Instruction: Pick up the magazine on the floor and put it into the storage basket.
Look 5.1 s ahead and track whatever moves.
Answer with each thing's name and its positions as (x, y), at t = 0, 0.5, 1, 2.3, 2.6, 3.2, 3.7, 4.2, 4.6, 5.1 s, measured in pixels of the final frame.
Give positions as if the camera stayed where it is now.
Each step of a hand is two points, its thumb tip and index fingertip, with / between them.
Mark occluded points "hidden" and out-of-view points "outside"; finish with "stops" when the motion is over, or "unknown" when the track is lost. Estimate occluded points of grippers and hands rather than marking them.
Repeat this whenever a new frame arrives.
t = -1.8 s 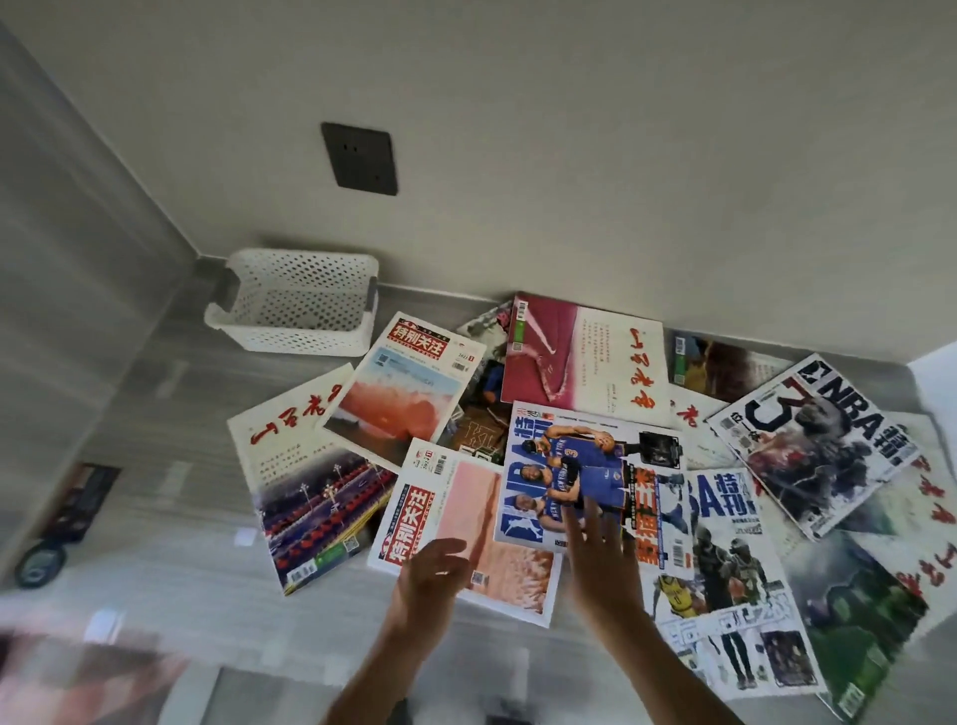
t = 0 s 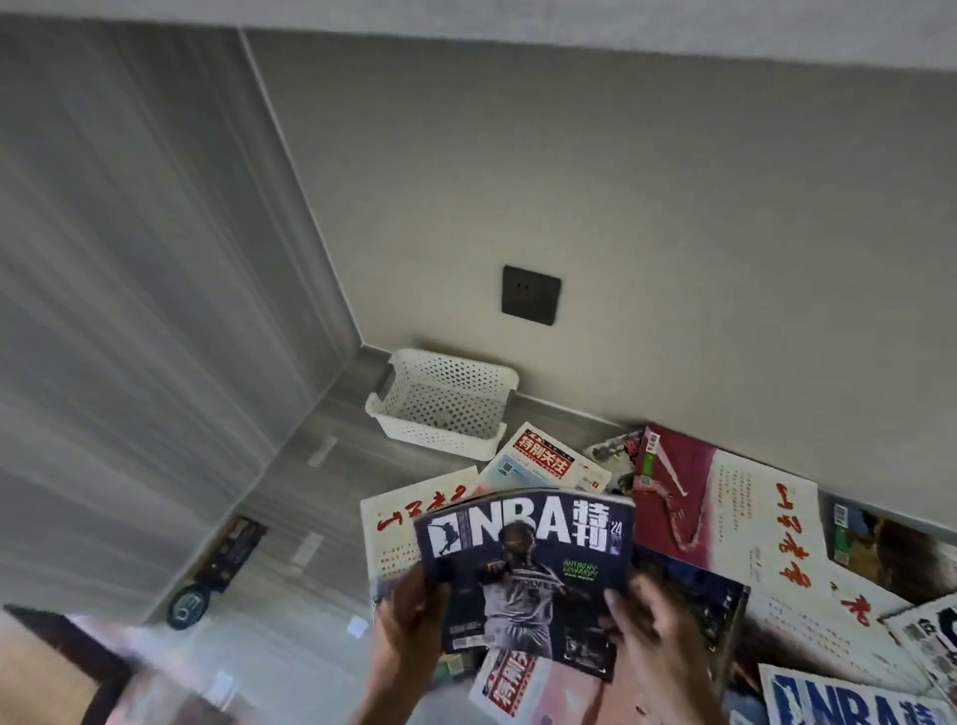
navy NBA magazine: (526, 576) (446, 340) (452, 297) stops
small magazine with pink field cover: (546, 688) (546, 688) (546, 688) (579, 569) (502, 414) (459, 371) stops
small magazine with red cloud cover: (541, 466) (541, 466) (541, 466) (541, 466) (541, 466) (541, 466) (525, 516) (532, 516) (454, 523) (442, 343)
left hand: (435, 572)/(446, 561) (375, 326)/(391, 321) (407, 438)/(408, 418) (509, 558)/(523, 557) (427, 385)/(437, 384) (394, 394)/(396, 382) (489, 517)/(482, 536) (445, 542)/(455, 529) (392, 507)/(399, 498) (381, 328)/(391, 329)
right hand: (597, 588)/(598, 576) (501, 344)/(500, 341) (503, 438)/(511, 425) (630, 597)/(624, 584) (545, 426)/(543, 418) (489, 399)/(496, 388) (521, 638)/(523, 585) (557, 528)/(560, 525) (508, 521)/(498, 508) (493, 333)/(484, 325)

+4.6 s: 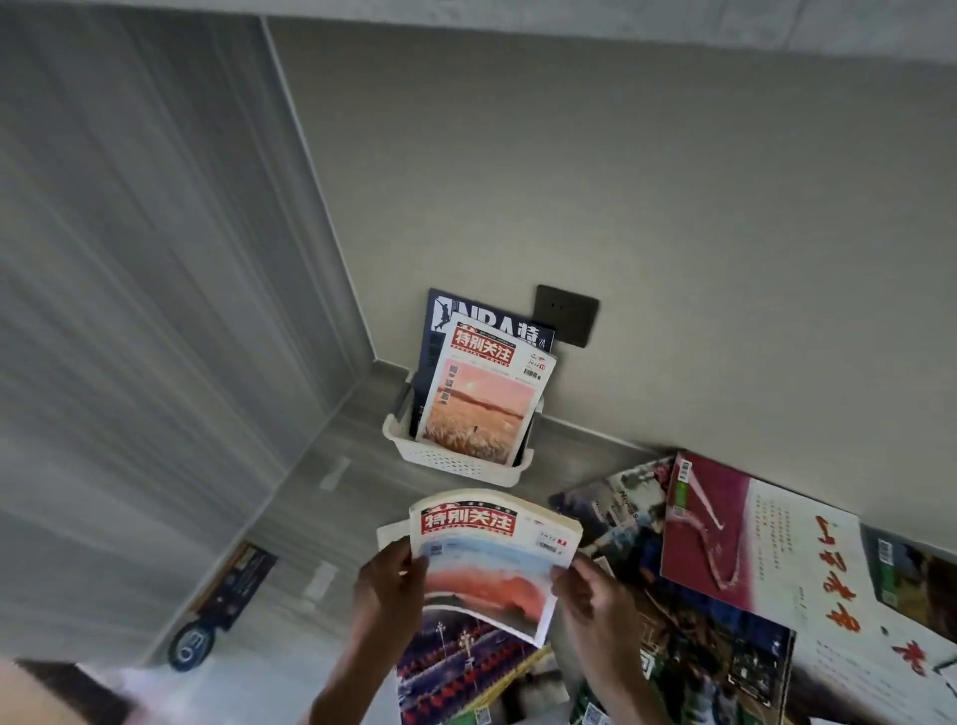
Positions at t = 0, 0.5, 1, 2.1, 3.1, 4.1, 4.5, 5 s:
navy NBA magazine: (481, 315) (481, 315) (481, 315) (481, 315) hidden (480, 366) (473, 379) (476, 378)
small magazine with red cloud cover: (486, 562) (467, 362) (476, 392) (476, 392) (445, 534) hidden hidden hidden
white magazine with purple night scene: (464, 650) (464, 650) (464, 650) (577, 489) (479, 429) (475, 452) (469, 470) (471, 472)
dark NBA magazine with green court: (703, 665) (703, 665) (703, 665) (703, 665) (703, 665) (703, 665) (703, 665) (683, 722)
white perforated plastic basket: (461, 445) (461, 445) (461, 445) (449, 445) (452, 546) (461, 550) stops
left hand: (419, 544)/(426, 534) (407, 349)/(416, 349) (411, 487)/(404, 471) (453, 474)/(464, 435) (430, 611)/(451, 543) (410, 443)/(417, 419) (422, 494)/(422, 460) outside/(599, 681)
right hand: (547, 563)/(538, 550) (525, 356)/(516, 346) (524, 473)/(536, 454) (612, 556)/(604, 554) (525, 446)/(521, 440) (524, 449)/(524, 425) (571, 546)/(571, 530) outside

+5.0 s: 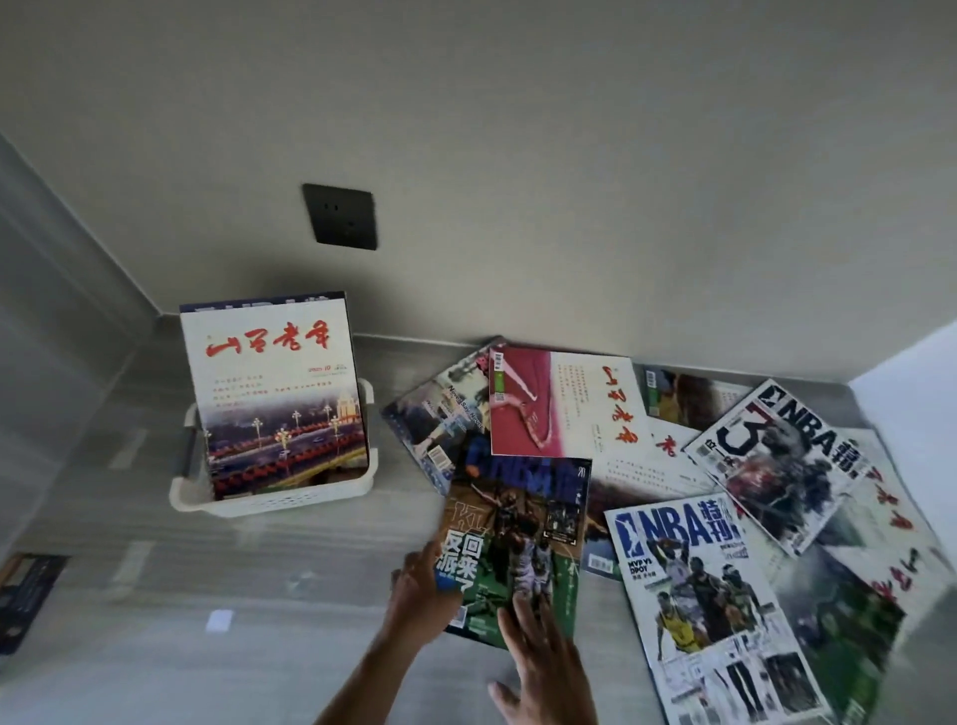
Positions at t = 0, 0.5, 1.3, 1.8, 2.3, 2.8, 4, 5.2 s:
dark NBA magazine with green court: (511, 550) (532, 577) (198, 423) (216, 359) (265, 399) (277, 397) stops
white NBA magazine with blue title: (710, 613) (710, 613) (710, 613) (710, 613) (710, 613) (710, 613) (572, 546) (320, 385)
left hand: (455, 584)/(442, 546) (439, 598)/(432, 617) (197, 474)/(201, 443) (166, 382)/(184, 359) (196, 407)/(199, 398) (489, 568)/(495, 532) (519, 567)/(523, 564) (191, 387)/(200, 377)
right hand: (485, 684)/(498, 599) (556, 599)/(567, 577) (381, 433)/(373, 421) (332, 364)/(325, 362) (348, 391)/(352, 385) (606, 585)/(616, 563) (619, 559)/(623, 544) (348, 358)/(336, 357)

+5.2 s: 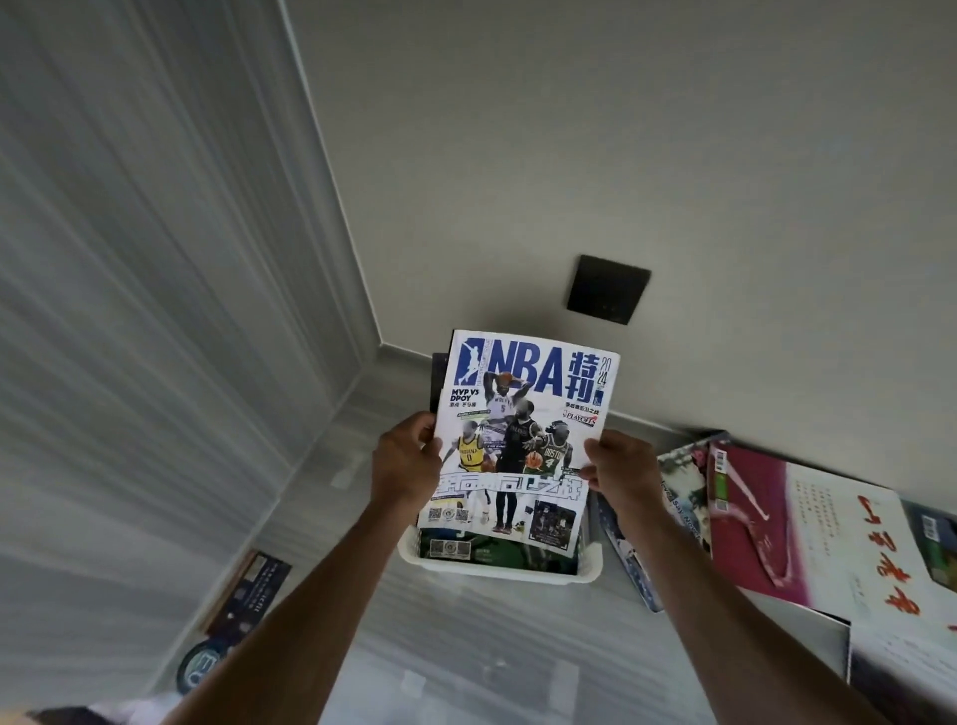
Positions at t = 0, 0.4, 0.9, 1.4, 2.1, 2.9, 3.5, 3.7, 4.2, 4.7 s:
white NBA magazine with blue title: (516, 444) (494, 458) (467, 443) (467, 443) (467, 443) (467, 443) hidden hidden hidden hidden
white magazine with green landscape: outside outside outside outside outside (524, 423) (493, 452) (496, 438) (515, 468) (542, 485)
left hand: (437, 440)/(447, 431) (444, 474)/(435, 454) outside/(803, 712) outside (733, 692)/(746, 657) (438, 421)/(443, 410) (459, 417)/(451, 398) (457, 426)/(437, 384) (460, 446)/(443, 404) (675, 630)/(655, 551)
right hand: (588, 439)/(578, 436) (596, 482)/(588, 476) outside outside (922, 686)/(905, 649) (592, 416)/(586, 416) (546, 418)/(555, 408) (551, 417)/(563, 389) (579, 443)/(587, 419) (774, 610)/(768, 536)

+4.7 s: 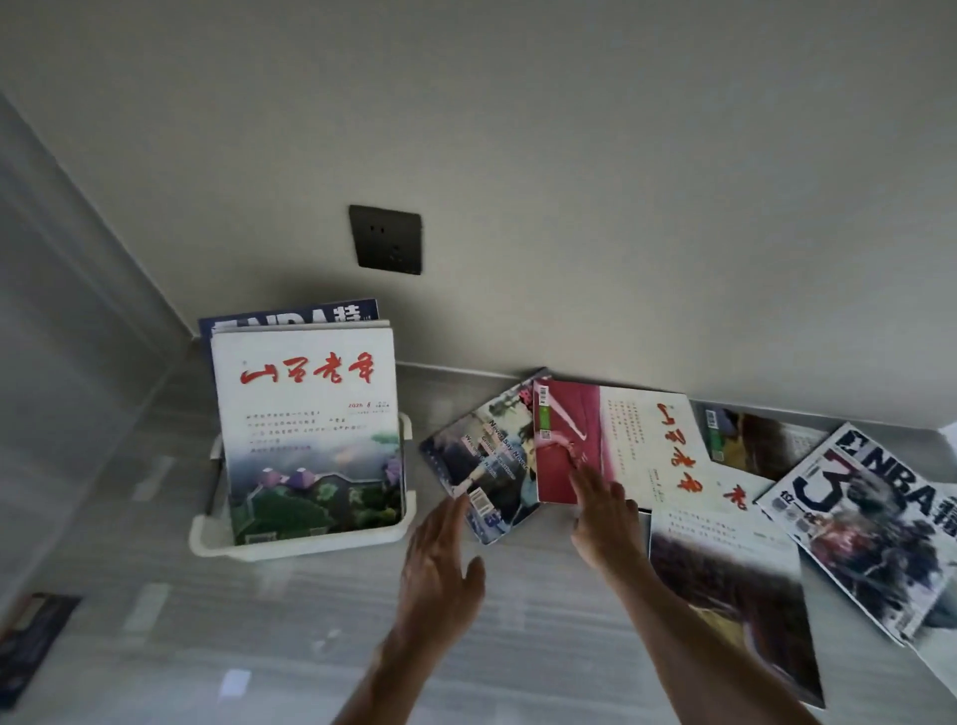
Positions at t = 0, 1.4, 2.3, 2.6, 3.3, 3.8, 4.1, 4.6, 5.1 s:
white and magenta magazine: (621, 445) (462, 462) (315, 433) stops
white magazine with brown landscape: (730, 576) (730, 576) (730, 576) (730, 576) (729, 569) (663, 557) (523, 531) (416, 554) (310, 476)
left hand: (478, 554)/(457, 485) (361, 518)/(371, 494) (223, 473)/(208, 447) (447, 574)/(453, 530) (679, 579)/(664, 574) (580, 601)/(609, 583) (428, 608)/(437, 599) (330, 592)/(334, 574) (191, 493)/(195, 466)
right hand: (585, 516)/(574, 452) (540, 499)/(529, 486) (399, 435)/(394, 428) (582, 618)/(578, 601) (773, 676)/(773, 655) (722, 572)/(725, 553) (562, 542)/(567, 495) (457, 540)/(461, 514) (408, 459)/(398, 457)

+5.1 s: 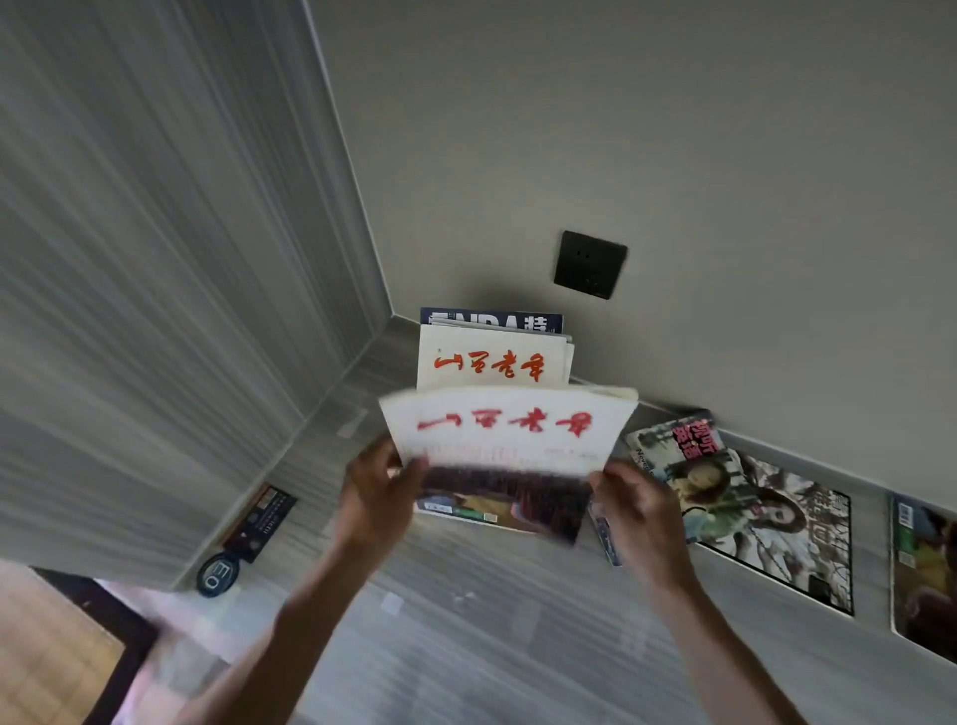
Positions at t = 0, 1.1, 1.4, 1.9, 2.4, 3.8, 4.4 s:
white magazine with brown landscape: (505, 459) (483, 415) stops
magazine with woman and pink title: (680, 478) (680, 478) (658, 492) (669, 639) (698, 586) (489, 424) (489, 424)
left hand: (422, 447)/(431, 428) (536, 525)/(544, 490) (553, 557)/(570, 531) (605, 613)/(602, 605) (607, 587)/(622, 588) (465, 461)/(471, 428) (655, 563)/(678, 538)
right hand: (588, 467)/(580, 464) (609, 563)/(626, 541) (645, 595)/(638, 581) (712, 721)/(713, 705) (737, 615)/(740, 606) (549, 494)/(547, 468) (725, 603)/(709, 562)

